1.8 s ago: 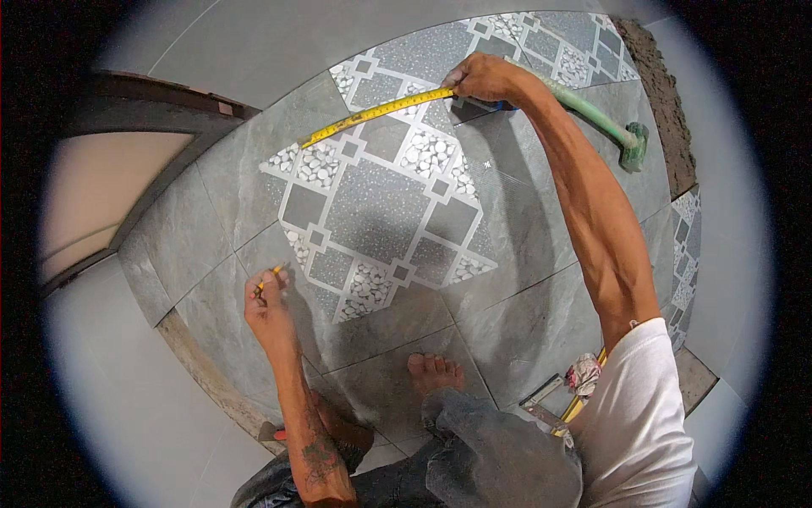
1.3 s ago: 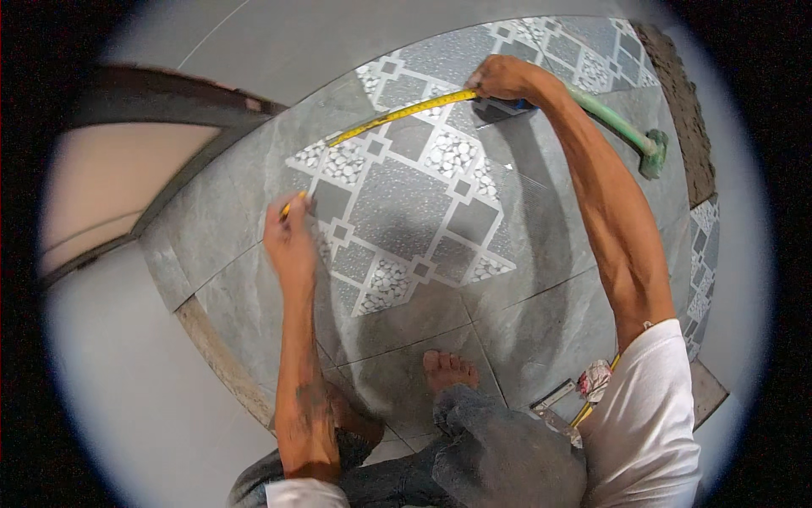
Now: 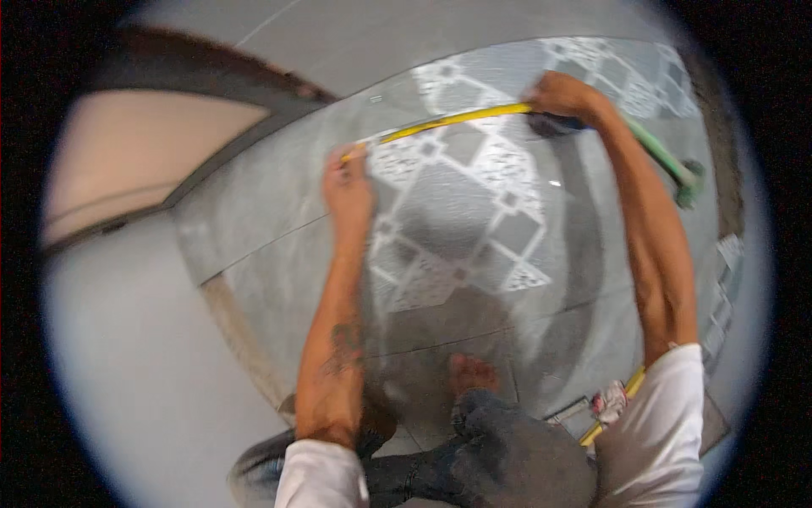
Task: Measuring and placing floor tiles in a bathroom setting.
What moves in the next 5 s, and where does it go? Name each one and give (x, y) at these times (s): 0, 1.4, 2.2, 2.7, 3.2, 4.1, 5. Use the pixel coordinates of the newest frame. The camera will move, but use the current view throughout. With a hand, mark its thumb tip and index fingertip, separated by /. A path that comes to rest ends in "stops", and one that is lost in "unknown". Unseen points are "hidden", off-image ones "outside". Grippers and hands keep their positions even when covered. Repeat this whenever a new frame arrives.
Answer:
blue tape measure with yellow blade: (520, 108) (619, 225) (629, 270) stops
yellow spirit level: (632, 385) (632, 385) (697, 389) (549, 327) (563, 321) (458, 254) (430, 241)
grey and white patterned tile: (447, 213) (447, 213) (447, 213) (447, 213) (486, 197) (496, 188) (496, 188)
left hand: (357, 151)/(360, 149) (330, 258)/(336, 254) (372, 273)/(347, 264) (406, 273)/(374, 265) (417, 192)/(393, 180) (437, 311)/(430, 293) (438, 300)/(431, 281)
right hand: (536, 110)/(533, 103) (607, 228)/(626, 207) (702, 354)/(719, 354) (530, 230)/(567, 209) (548, 264)/(580, 248) (491, 158)/(504, 163) (486, 156)/(505, 143)

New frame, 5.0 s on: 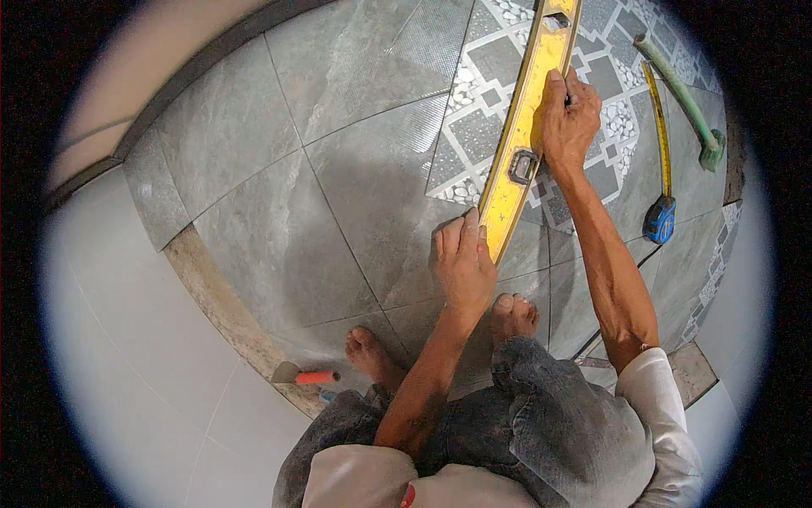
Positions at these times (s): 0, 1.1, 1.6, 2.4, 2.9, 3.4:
yellow pencil: hidden hidden hidden (435, 205) (459, 224) hidden
yellow spirit level: (519, 159) (544, 151) (540, 150) (535, 163) (541, 161) (569, 138)
left hand: (485, 234)/(476, 212) (478, 238)/(473, 217) (478, 238)/(472, 215) (428, 208)/(427, 200) (470, 221)/(466, 212) (528, 49)/(524, 49)

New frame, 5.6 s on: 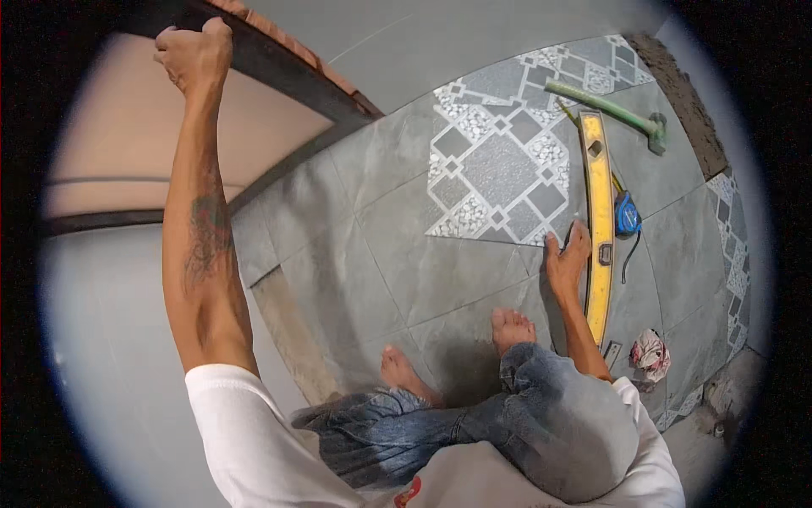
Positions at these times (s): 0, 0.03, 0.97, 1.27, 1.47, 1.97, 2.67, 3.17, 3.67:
trowel with orange handle: (347, 405) (347, 405) (347, 405) (347, 405) (347, 405) (347, 405) (346, 401) (415, 469) (481, 438)
left hand: (214, 21)/(164, 38) (207, 26)/(157, 47) (354, 352)/(354, 346) (391, 366)/(390, 361) (400, 358)/(393, 357) (501, 420)/(506, 423) (504, 427)/(507, 424) (437, 433)/(441, 439) (492, 424)/(498, 427)
right hand: (551, 236)/(576, 219) (545, 236)/(572, 218) (487, 214)/(485, 186) (417, 238)/(382, 224) (426, 239)/(387, 229) (419, 228)/(409, 219) (373, 386)/(369, 374) (428, 460)/(425, 454) (287, 491)/outside

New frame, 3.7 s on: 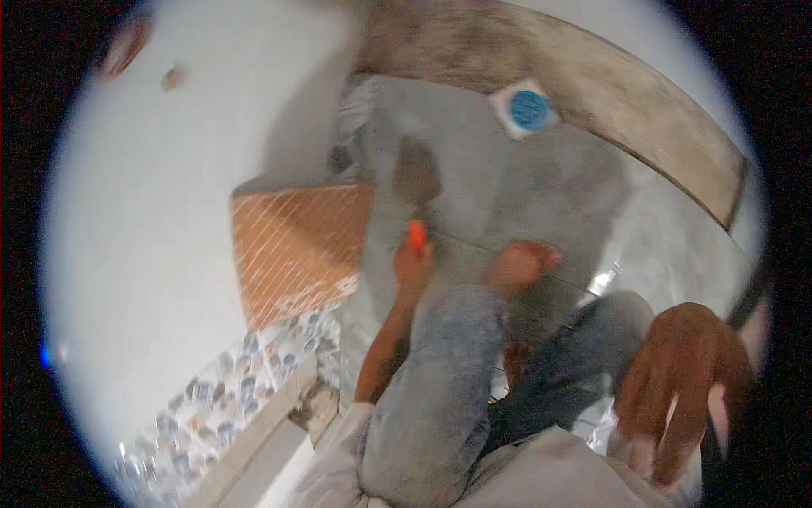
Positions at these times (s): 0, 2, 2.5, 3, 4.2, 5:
grey patterned tile with terracotta back: (301, 251) (681, 151) (726, 189) (791, 345) (731, 395) (678, 338)
trowel with orange handle: (417, 216) (615, 310) (615, 310) hidden hidden hidden
left hand: (429, 242)/(418, 239) (633, 136)/(635, 131) (729, 173)/(733, 167) unknown

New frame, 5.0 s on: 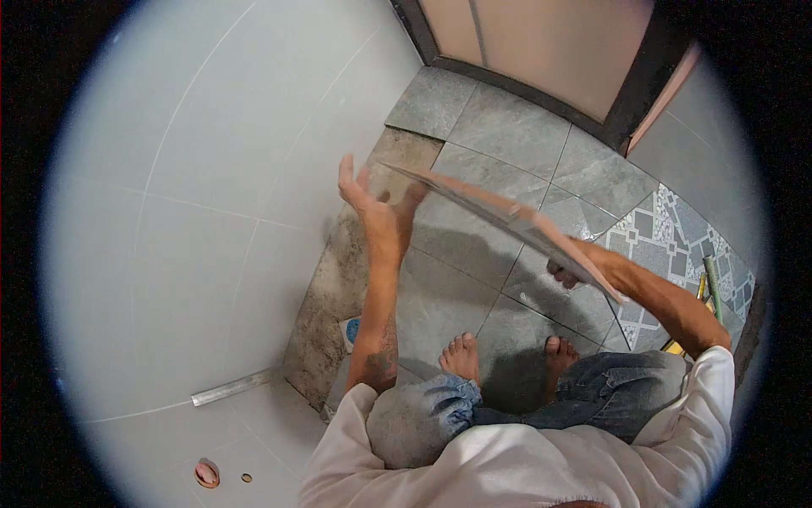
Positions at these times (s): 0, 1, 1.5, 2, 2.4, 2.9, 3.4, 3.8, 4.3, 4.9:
blue tape measure with yellow blade: (669, 370) (669, 370) (669, 370) (669, 370) (669, 370) (666, 375) (688, 386) (703, 422) (585, 256) (571, 231)
grey patterned tile with terracotta back: (510, 221) (485, 246) (499, 229) (477, 238) (463, 243) (486, 243) stops
left hand: (426, 186)/(362, 162) (411, 254)/(410, 253) (423, 244)/(409, 239) (413, 255)/(396, 252) (421, 257)/(415, 252) (497, 312)/(504, 302) (606, 388)/(615, 377) (568, 311)/(565, 307) (497, 202)/(497, 205) (488, 186)/(487, 192)
right hand: (549, 249)/(542, 260) (560, 206)/(570, 217) (550, 208)/(568, 197) (533, 217)/(552, 207) (575, 218)/(590, 205) (647, 380)/(670, 367) (672, 387)/(680, 385) (693, 420)/(703, 408) (582, 273)/(588, 252) (569, 245)/(570, 225)

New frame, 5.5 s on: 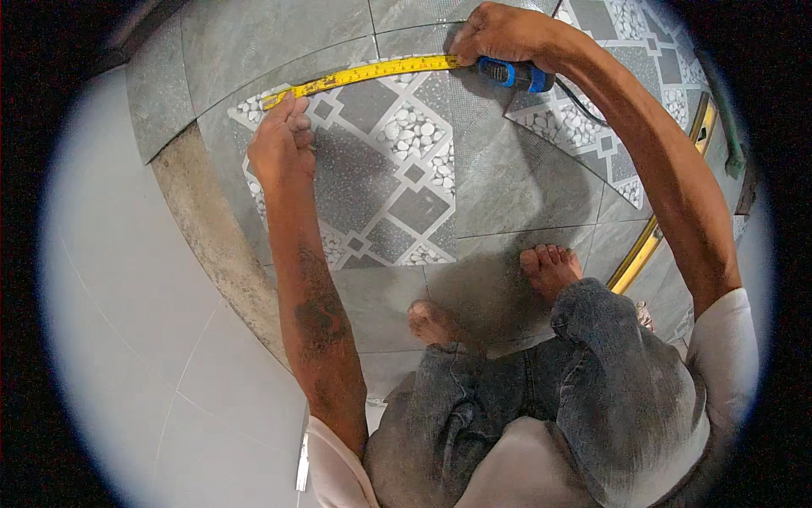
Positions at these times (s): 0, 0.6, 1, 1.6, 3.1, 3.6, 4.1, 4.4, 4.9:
yellow pencil: hidden (274, 188) (258, 174) (236, 171) (251, 113) (257, 103) (258, 102) (257, 103) (258, 110)
left hand: (290, 93)/(295, 96) (234, 166)/(270, 147) (225, 190)/(248, 187) (234, 162)/(246, 157) (249, 106)/(253, 108) (252, 100)/(255, 102) stops
right hand: (461, 56)/(474, 61) (454, 64)/(448, 63) (465, 64)/(459, 60) (472, 62)/(462, 62) (476, 61)/(479, 63) (476, 60)/(471, 61) stops

